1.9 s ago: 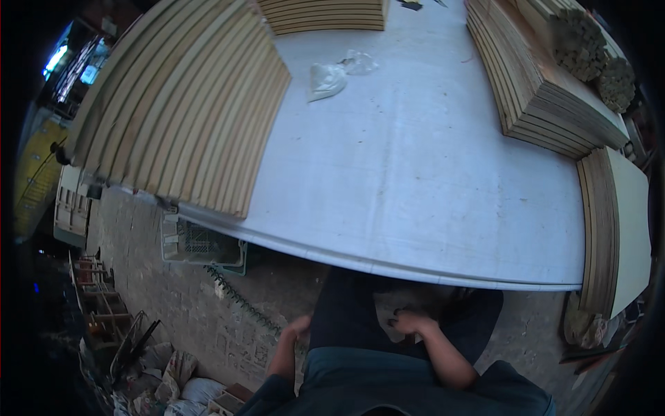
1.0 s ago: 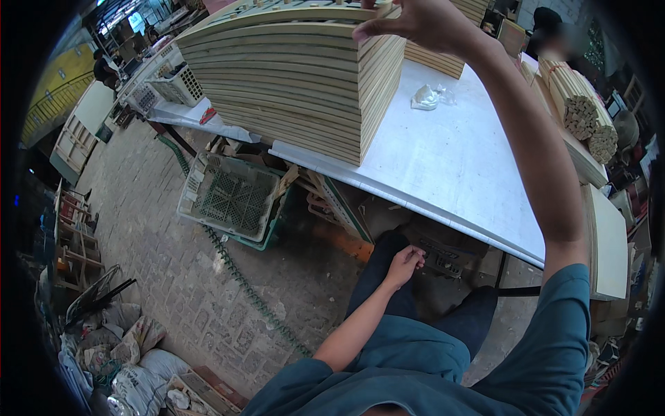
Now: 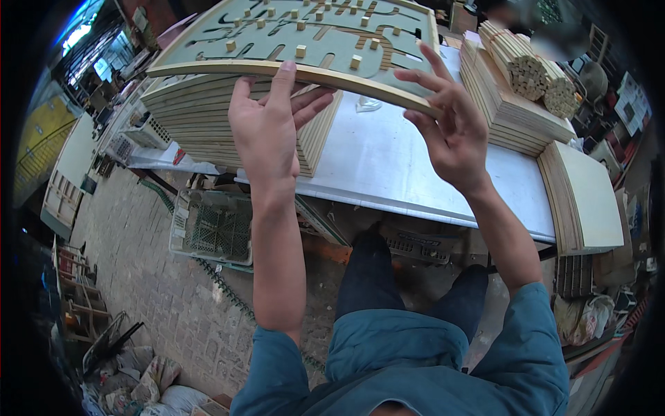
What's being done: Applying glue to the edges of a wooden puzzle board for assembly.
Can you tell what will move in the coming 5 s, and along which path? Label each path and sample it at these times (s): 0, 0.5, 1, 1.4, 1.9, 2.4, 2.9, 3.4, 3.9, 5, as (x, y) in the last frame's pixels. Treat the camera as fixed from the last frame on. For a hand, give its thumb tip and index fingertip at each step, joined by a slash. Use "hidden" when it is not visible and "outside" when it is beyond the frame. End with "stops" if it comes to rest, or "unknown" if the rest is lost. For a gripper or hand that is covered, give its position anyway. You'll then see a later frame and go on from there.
green wood-framed maze puzzle board: (303, 37) (449, 181) (432, 196) (424, 186) (415, 208) (418, 203) (421, 199) (417, 197) (421, 208) (425, 196)
left hand: (288, 61)/(284, 68) (437, 221)/(436, 201) (417, 239)/(410, 225) (408, 240)/(403, 229) (420, 271)/(414, 259) (413, 266)/(406, 259) (413, 264)/(406, 260) (415, 260)/(406, 253) (415, 270)/(409, 260) (429, 270)/(426, 262)
right hand: (414, 116)/(432, 115) (523, 290)/(534, 287) (504, 268)/(511, 262) (497, 259)/(504, 251) (512, 210)/(520, 185) (496, 170)/(492, 149) (498, 168)/(497, 152) (428, 136)/(431, 118) (507, 122)/(512, 108) (501, 96)/(496, 85)

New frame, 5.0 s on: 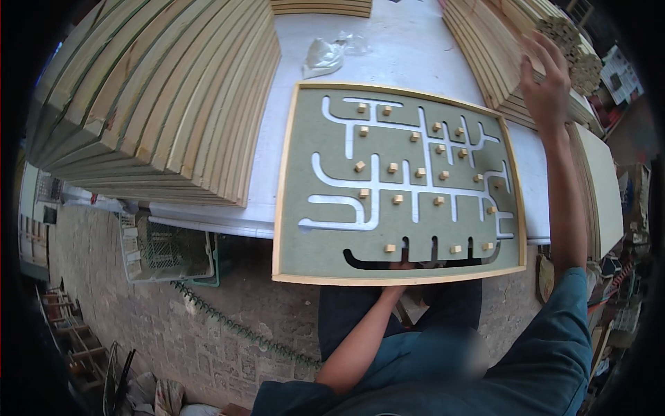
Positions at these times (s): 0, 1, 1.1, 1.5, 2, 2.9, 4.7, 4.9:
plastic bag of white glue: (323, 57) (533, 148) (548, 207) (556, 281) (548, 302) (541, 297) (520, 317) (520, 313)
left hand: (415, 262)/(410, 250) (407, 247)/(411, 247) (408, 247)/(412, 249) (423, 263)/(424, 262) (502, 325)/(508, 311) (514, 289)/(517, 279) (518, 307)/(520, 290) (517, 310)/(521, 286)
right hand: (524, 55)/(519, 40) (508, 146)/(495, 127) (531, 210)/(519, 178) (544, 285)/(533, 260) (555, 288)/(537, 275) (527, 299)/(531, 278) (533, 308)/(534, 302) (535, 307)/(536, 302)

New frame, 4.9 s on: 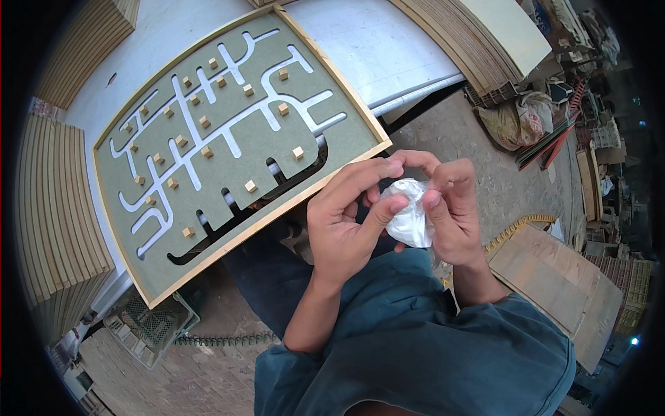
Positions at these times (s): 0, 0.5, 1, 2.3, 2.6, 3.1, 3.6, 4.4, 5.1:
plastic bag of white glue: (408, 213) (412, 195) (401, 197) (397, 198) (402, 203) (407, 206) (406, 214) (403, 220) (394, 225)
left hand: (405, 208)/(392, 174) (430, 209)/(410, 165) (425, 208)/(413, 172) (414, 200)/(407, 184) (416, 203)/(407, 186) (423, 210)/(407, 176) (399, 198)/(399, 181) (384, 198)/(397, 183) (372, 191)/(396, 194)
right hand: (430, 194)/(431, 184) (435, 191)/(436, 180) (436, 193)/(441, 187) (423, 208)/(440, 204) (433, 204)/(444, 198) (441, 190)/(451, 185) (427, 191)/(428, 173) (424, 196)/(424, 189) (419, 198)/(416, 191)

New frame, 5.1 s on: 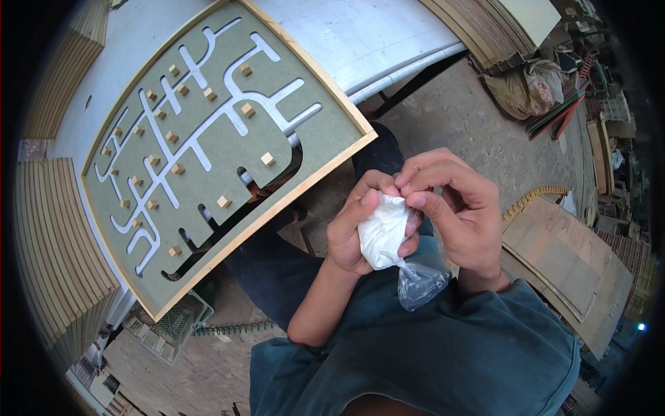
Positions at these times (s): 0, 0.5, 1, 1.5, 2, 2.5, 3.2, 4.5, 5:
plastic bag of white glue: (383, 232) (381, 238) (365, 245) (363, 256) (377, 237) (386, 219) (398, 246) (150, 332) (136, 308)
left hand: (358, 192)/(386, 194) (357, 196)/(384, 203) (358, 203)/(395, 197) (364, 218)/(409, 219) (363, 219)/(413, 194) (421, 238)/(416, 205) (398, 249)/(420, 233) (192, 315)/(178, 318) (176, 306)/(165, 307)
right hand: (412, 199)/(409, 192) (411, 207)/(410, 203) (398, 225)/(399, 220) (399, 227)/(395, 221) (411, 218)/(408, 209) (421, 210)/(425, 182) (392, 226)/(382, 190) (160, 348)/(144, 310) (139, 318)/(140, 295)

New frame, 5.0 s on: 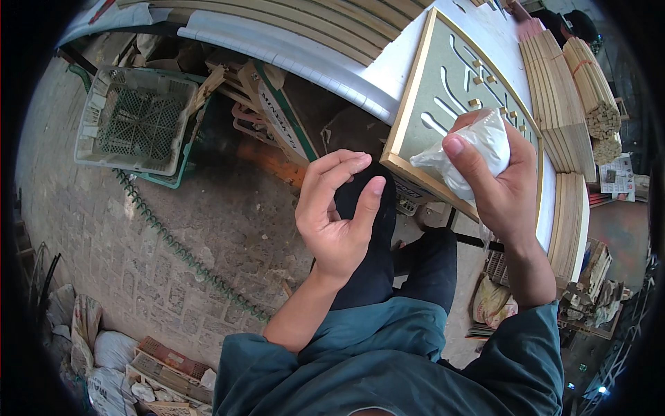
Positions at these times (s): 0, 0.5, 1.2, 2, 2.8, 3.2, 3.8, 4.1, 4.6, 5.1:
plastic bag of white glue: (476, 154) (468, 149) (464, 146) (467, 149) (466, 156) (472, 159) (470, 154) (465, 153) (461, 151) (461, 149)
left hand: (378, 180)/(363, 159) (388, 178)/(379, 156) (388, 177)/(381, 158) (390, 174)/(384, 156) (433, 208)/(429, 172) (425, 222)/(432, 179) (385, 175)/(375, 155) (400, 177)/(389, 155) (397, 173)/(387, 153) (398, 172)/(388, 152)
right hand: (446, 147)/(453, 145) (438, 142)/(451, 135) (438, 139)/(448, 132) (439, 139)/(452, 131) (446, 153)/(455, 138) (435, 180)/(449, 144) (436, 161)/(440, 146) (435, 157)/(438, 146) (433, 152)/(435, 140) (434, 149)/(434, 138)

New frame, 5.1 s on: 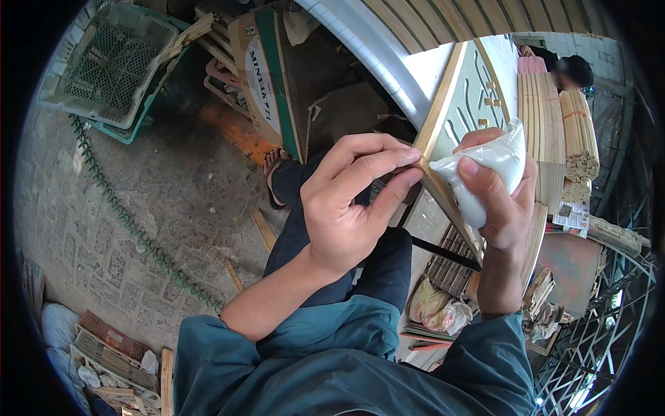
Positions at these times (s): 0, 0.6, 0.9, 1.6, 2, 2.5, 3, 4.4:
green wood-framed maze puzzle board: (476, 107) (473, 118) (473, 119) (476, 120) (476, 119) (478, 121) (481, 124) (485, 146)
plastic bag of white glue: (488, 171) (491, 193) (490, 194) (490, 200) (488, 200) (488, 205) (490, 210) (488, 225)
left hand: (408, 175)/(410, 152) (406, 176)/(409, 152) (403, 176)/(408, 152) (402, 177)/(408, 153) (401, 175)/(407, 151) (408, 177)/(406, 148) (405, 175)/(402, 149) (397, 171)/(394, 147)
right hand: (464, 164)/(460, 150) (447, 182)/(465, 163) (441, 182)/(463, 165) (440, 188)/(461, 168) (439, 190)/(462, 170) (442, 192)/(463, 174) (445, 199)/(466, 185) (452, 214)/(469, 202)

